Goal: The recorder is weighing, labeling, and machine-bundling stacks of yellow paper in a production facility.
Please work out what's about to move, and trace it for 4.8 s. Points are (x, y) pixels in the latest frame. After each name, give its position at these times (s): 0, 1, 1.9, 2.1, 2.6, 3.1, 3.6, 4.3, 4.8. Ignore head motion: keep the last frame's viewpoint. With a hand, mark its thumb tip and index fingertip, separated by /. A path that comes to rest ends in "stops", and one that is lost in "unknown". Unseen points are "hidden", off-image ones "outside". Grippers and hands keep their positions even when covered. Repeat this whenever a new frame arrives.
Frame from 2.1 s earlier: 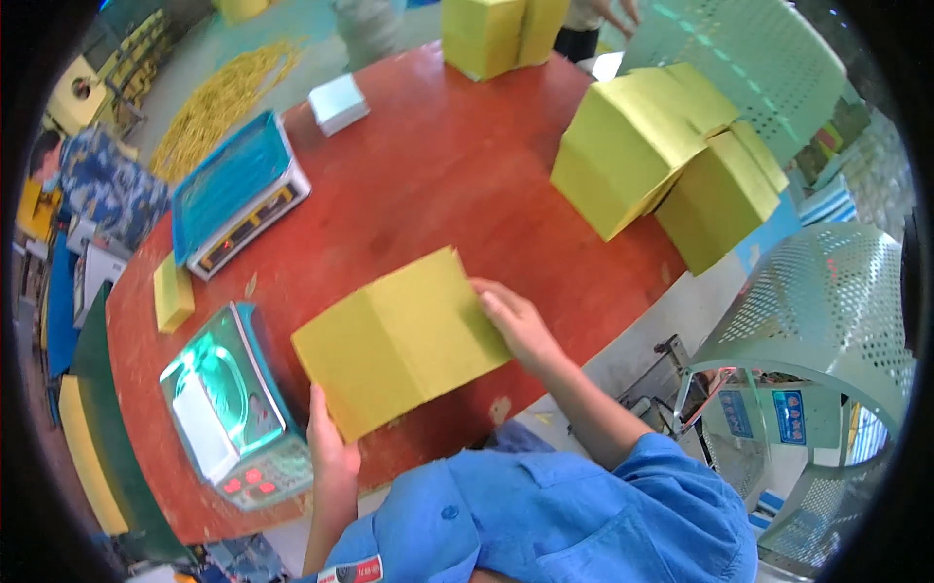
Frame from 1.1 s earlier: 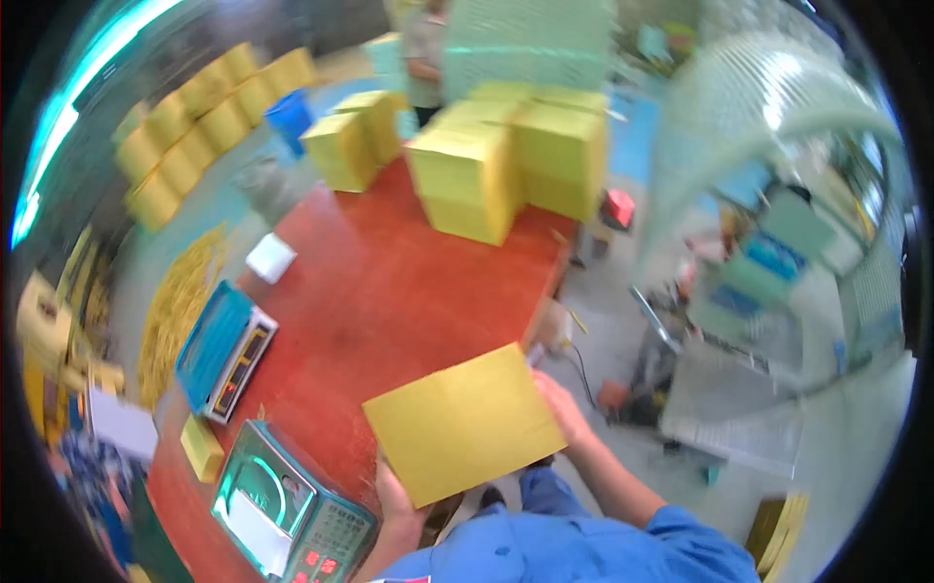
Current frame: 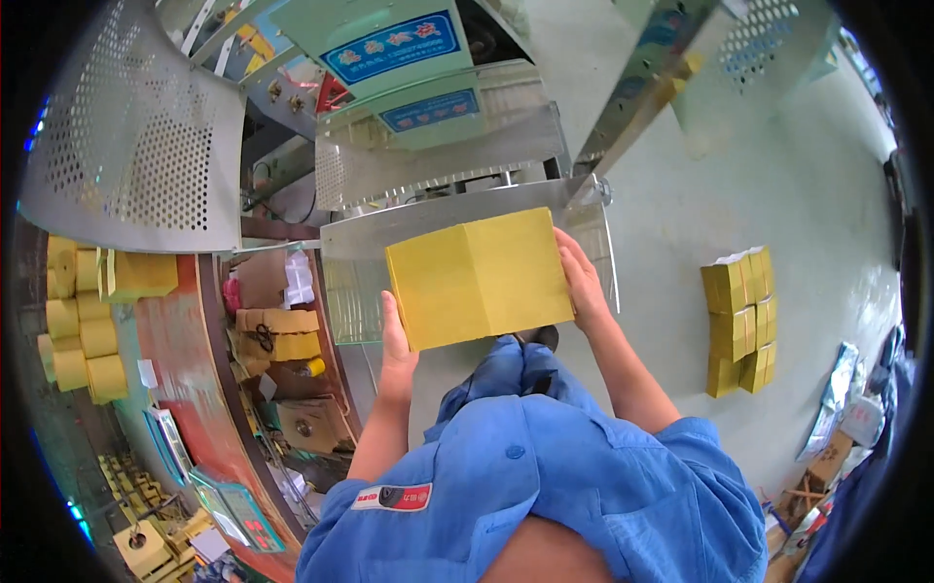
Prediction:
stack of yellow paper: (479, 278) (474, 188) (484, 179) (485, 180) (454, 234) (441, 243) (598, 355) (748, 433) (741, 398)
left hand: (383, 295)/(414, 279) (404, 189)/(415, 178) (434, 185)/(441, 181) (432, 182)/(440, 177) (398, 251)/(406, 248) (381, 253)/(398, 246) (584, 297)/(573, 288) (783, 406)/(773, 399) (761, 379)/(751, 375)
right hand: (563, 248)/(548, 232) (544, 160)/(528, 156) (552, 158)/(535, 159) (555, 161)/(540, 160) (530, 207)/(519, 206) (502, 209)/(497, 206) (646, 362)/(643, 348) (740, 455)/(739, 446) (741, 420)/(738, 413)

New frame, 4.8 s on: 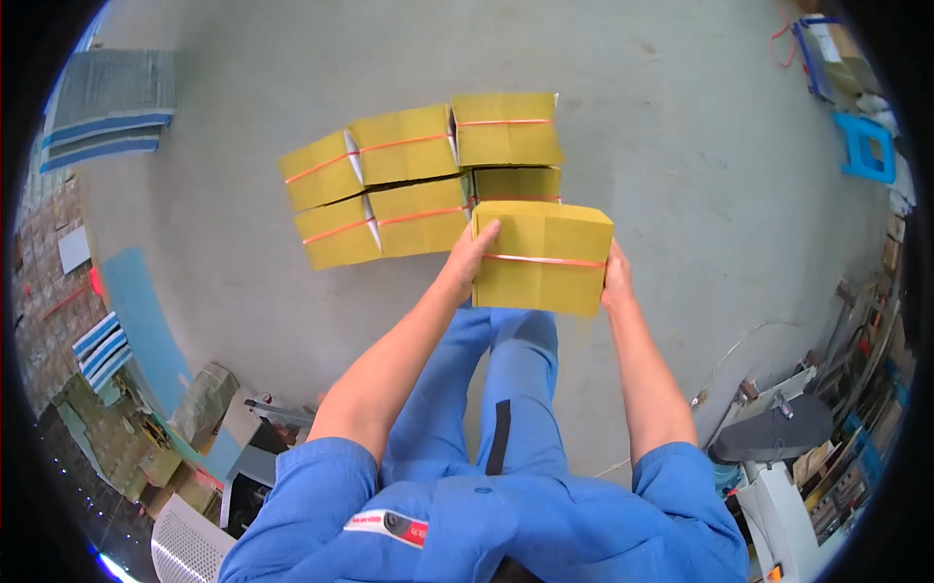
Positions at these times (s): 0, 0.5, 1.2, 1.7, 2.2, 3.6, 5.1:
stack of yellow paper: (540, 258) (513, 208) (513, 208) (513, 208) hidden hidden hidden
left hand: (498, 223)/(498, 216) (480, 239)/(460, 229) (454, 454)/(478, 446) (547, 516)/(549, 495) (552, 556)/(550, 543) outside outside
right hand: (604, 234)/(591, 224) (576, 202)/(580, 197) (571, 364)/(551, 349) (492, 399)/(483, 395) (514, 527)/(512, 517) outside outside

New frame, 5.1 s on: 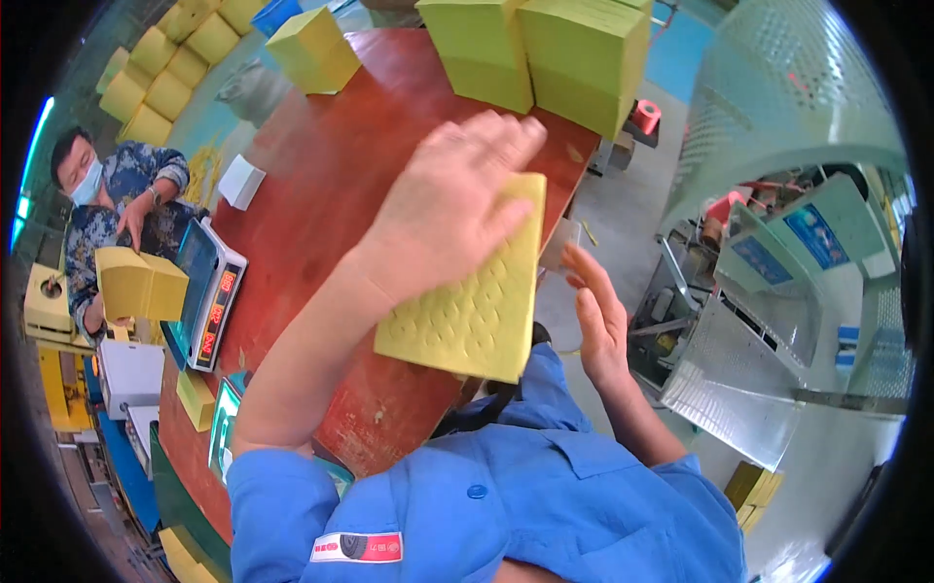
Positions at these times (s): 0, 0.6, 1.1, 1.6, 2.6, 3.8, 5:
stack of yellow paper: (470, 289) (460, 272) (482, 240) (395, 228) (433, 220) stops
white paper sheet: hidden hidden hidden hidden hidden (222, 470) (242, 478)
left hand: (517, 194)/(533, 127) (406, 216)/(429, 179) (593, 347)/(564, 248) (499, 231)/(423, 178) (263, 483)/(259, 484) (236, 480)/(250, 477) (241, 483)/(238, 474)
right hand: (583, 291)/(573, 254) (533, 253)/(542, 187) (523, 214)/(500, 184) (404, 229)/(393, 217) (243, 478)/(218, 464) (240, 474)/(236, 469) (252, 478)/(237, 469)

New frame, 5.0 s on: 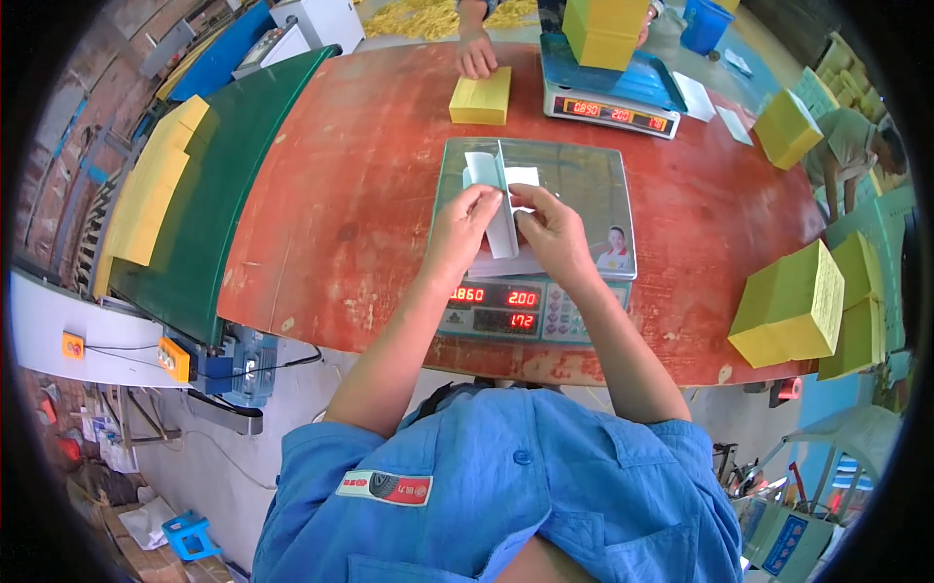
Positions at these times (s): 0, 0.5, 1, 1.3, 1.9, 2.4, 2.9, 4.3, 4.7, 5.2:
white paper sheet: (489, 197) (492, 202) (493, 205) (494, 210) (499, 182) (492, 195) (482, 166) (810, 271) (812, 282) (813, 285)
white paper sheet: (504, 200) (503, 199) (509, 206) (509, 209) (510, 184) (510, 198) (491, 175) (728, 405) (723, 400) (720, 403)
left hand: (498, 201)/(498, 192) (503, 198)/(502, 203) (491, 208)/(491, 215) (484, 210)/(494, 192) (502, 202)/(504, 205) (493, 205)/(496, 218) (491, 202)/(497, 198) (806, 256)/(798, 260) (809, 269)/(799, 270) (812, 277)/(801, 277)
right hand: (521, 217)/(513, 190) (521, 217)/(513, 191) (524, 201)/(524, 176) (521, 198)/(522, 191) (514, 209)/(524, 183) (523, 202)/(530, 201) (514, 217)/(530, 223) (736, 418)/(735, 414) (731, 412)/(730, 408) (727, 415)/(726, 411)

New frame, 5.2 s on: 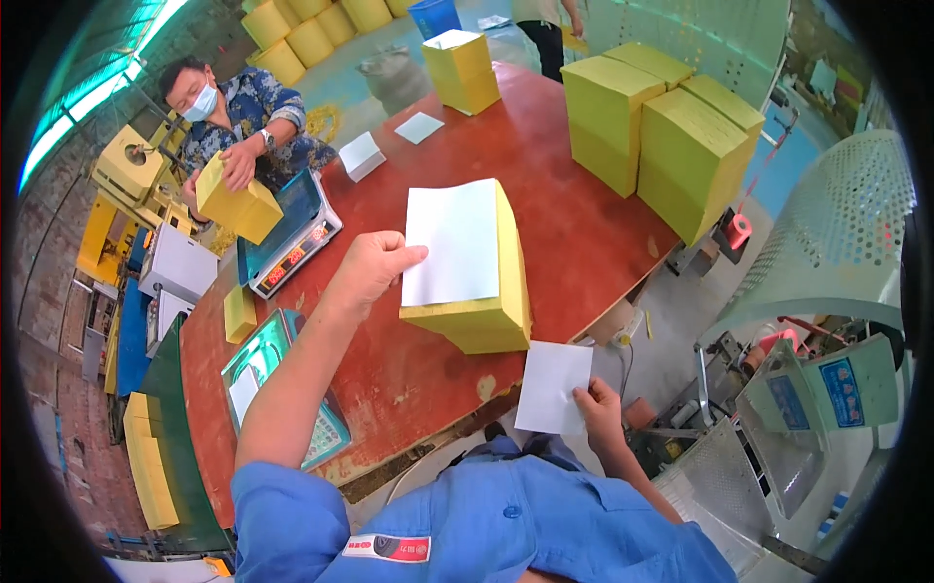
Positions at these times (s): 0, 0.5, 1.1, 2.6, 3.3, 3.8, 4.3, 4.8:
stack of yellow paper: (470, 277) (470, 277) (482, 265) (454, 337) (448, 342) stops
white paper sheet: (450, 243) (456, 231) (465, 229) hidden hidden hidden hidden hidden
white paper sheet: (555, 388) (568, 388) (559, 244) (542, 326) (533, 335) (531, 336) (549, 336) (565, 292)
left hand: (428, 245)/(412, 263) (419, 240)/(390, 258) (495, 233)/(471, 190) (373, 347)/(388, 333) (357, 345)/(379, 331) stops
right hand: (576, 390)/(573, 387) (590, 393)/(584, 382) (565, 233)/(541, 227) (550, 330)/(529, 323) (543, 323)/(527, 306) (529, 314)/(512, 309) (544, 323)/(530, 312) (590, 295)/(581, 277)

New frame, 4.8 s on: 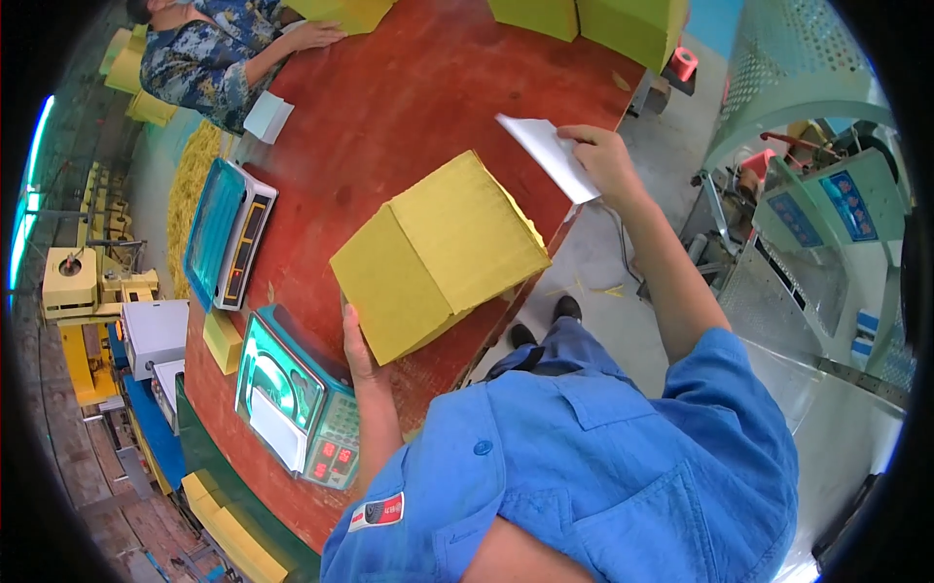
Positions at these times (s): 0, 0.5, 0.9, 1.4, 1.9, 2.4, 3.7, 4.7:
stack of yellow paper: (438, 258) (440, 257) (441, 256) (441, 256) (440, 257) (438, 256) (790, 351) (829, 362)
white paper sheet: (547, 157) (528, 214) (517, 197) (522, 194) hidden hidden hidden hidden
left hand: (343, 308)/(361, 281) (344, 308)/(364, 283) (347, 309)/(361, 280) (346, 309)/(357, 280) (349, 297)/(366, 274) (350, 291)/(371, 277) (746, 369)/(760, 354) (779, 375)/(801, 338)
right hand: (577, 151)/(558, 136) (539, 204)/(518, 189) (527, 202)/(510, 188) (516, 181)/(501, 191) (506, 194)/(493, 186) (503, 196)/(493, 186) (818, 369)/(820, 366) (843, 370)/(865, 348)

